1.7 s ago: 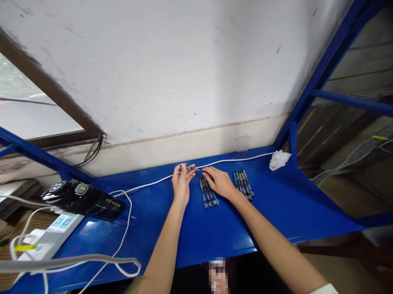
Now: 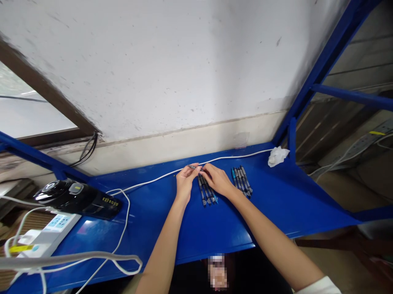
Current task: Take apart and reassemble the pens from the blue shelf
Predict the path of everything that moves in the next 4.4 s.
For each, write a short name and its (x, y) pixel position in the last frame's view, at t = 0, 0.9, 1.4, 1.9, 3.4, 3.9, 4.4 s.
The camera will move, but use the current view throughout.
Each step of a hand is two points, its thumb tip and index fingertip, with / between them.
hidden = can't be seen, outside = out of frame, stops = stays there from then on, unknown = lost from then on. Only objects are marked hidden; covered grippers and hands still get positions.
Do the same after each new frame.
black and clear pen: (195, 167) (195, 166) (195, 166) (195, 167) (196, 167) (223, 158) (229, 164)
left hand: (200, 168)/(198, 164) (199, 167)/(197, 163) (199, 168)/(197, 164) (199, 168)/(198, 164) (193, 165)/(195, 164) (202, 177)/(197, 177) (197, 180)/(199, 174)
right hand: (202, 173)/(201, 173) (202, 171)/(201, 169) (203, 171)/(199, 171) (202, 173)/(201, 171) (201, 169)/(203, 174) (228, 148)/(227, 156) (244, 151)/(238, 164)

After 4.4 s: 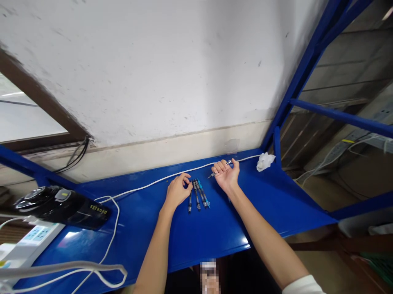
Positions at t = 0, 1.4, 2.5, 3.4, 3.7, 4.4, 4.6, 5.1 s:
black and clear pen: (221, 169) (240, 184) stops
black and clear pen: (190, 199) (199, 179) (189, 173) (189, 171) (186, 174) (179, 173) (178, 172) (175, 173)
left hand: (190, 185)/(192, 179) (188, 173)/(188, 169) (187, 170)/(186, 168) (188, 170)/(187, 168) (189, 170)/(187, 173) (179, 168)/(178, 171) (175, 167)/(175, 170) (171, 168)/(172, 170)
right hand: (234, 157)/(229, 169) (238, 190)/(235, 184) (194, 177)/(195, 178) (195, 177)/(193, 176) (194, 178)/(195, 176) (196, 175)/(193, 173) stops

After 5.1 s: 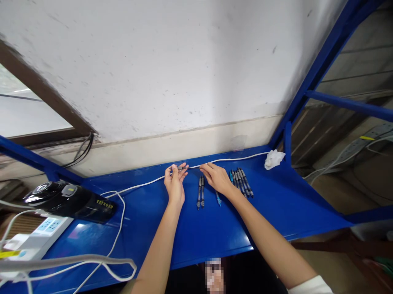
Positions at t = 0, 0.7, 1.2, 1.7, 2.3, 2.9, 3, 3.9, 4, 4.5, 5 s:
black and clear pen: (180, 170) (195, 168) (195, 169) (195, 167) (196, 168) (196, 169) (196, 169) (197, 168) (197, 168) (197, 169) (206, 163)
left hand: (175, 165)/(177, 167) (193, 167)/(196, 167) (194, 168)/(195, 167) (194, 169)/(193, 164) (194, 168)/(195, 165) (194, 169)/(193, 166) (194, 169)/(193, 166) (195, 169)/(194, 166) (195, 169)/(194, 166) (196, 169)/(196, 167) (192, 167)/(196, 166)
right hand: (202, 171)/(200, 170) (201, 173)/(201, 173) (200, 173)/(199, 172) (201, 172)/(198, 172) (200, 173)/(198, 174) (199, 174)/(200, 173) (200, 173)/(198, 173) (200, 172)/(198, 173) (200, 173)/(199, 173) (199, 174)/(197, 175) (214, 156)/(213, 161)

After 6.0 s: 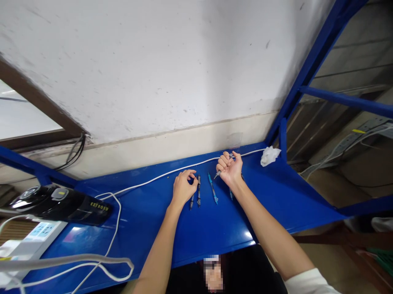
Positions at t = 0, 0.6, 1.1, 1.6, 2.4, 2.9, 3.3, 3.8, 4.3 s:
black and clear pen: (224, 167) (215, 163) (250, 174) (254, 177) (244, 177) stops
black and clear pen: (193, 196) (189, 179) (191, 181) (192, 182) (194, 176) (204, 177) (191, 168) (193, 171) (195, 169)
left hand: (195, 180)/(197, 173) (195, 178)/(196, 174) (196, 180)/(197, 181) (198, 181)/(197, 181) (182, 165)/(184, 167) (189, 168)/(189, 169) (181, 166)/(181, 166) (189, 167)/(191, 163) (189, 167)/(192, 165)
right hand: (232, 151)/(232, 160) (224, 145)/(224, 157) (247, 178)/(244, 168) (246, 186)/(245, 173) (247, 187)/(243, 174) (240, 184)/(234, 177) (193, 170)/(192, 173) (197, 174)/(198, 178) (197, 174)/(198, 177)

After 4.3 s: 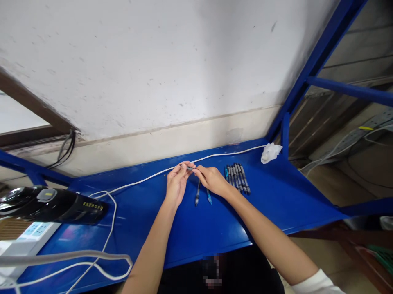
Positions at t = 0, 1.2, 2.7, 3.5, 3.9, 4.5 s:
black and clear pen: (191, 167) (190, 166) (189, 167) (182, 166) stops
left hand: (186, 165)/(188, 163) (190, 166)/(189, 162) (191, 166)/(191, 167) (179, 162)/(180, 166) stops

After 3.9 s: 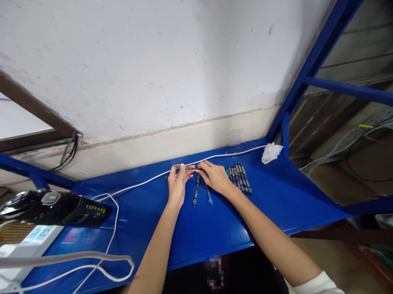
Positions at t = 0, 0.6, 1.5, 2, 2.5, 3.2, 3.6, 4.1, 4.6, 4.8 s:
left hand: (184, 164)/(185, 167) (182, 164)/(182, 167) (192, 168)/(192, 165) (190, 167)/(190, 165) (194, 170)/(194, 165) (192, 168)/(191, 164) (191, 169)/(186, 160) (189, 167)/(188, 165) (189, 168)/(185, 163) (189, 167)/(188, 164)

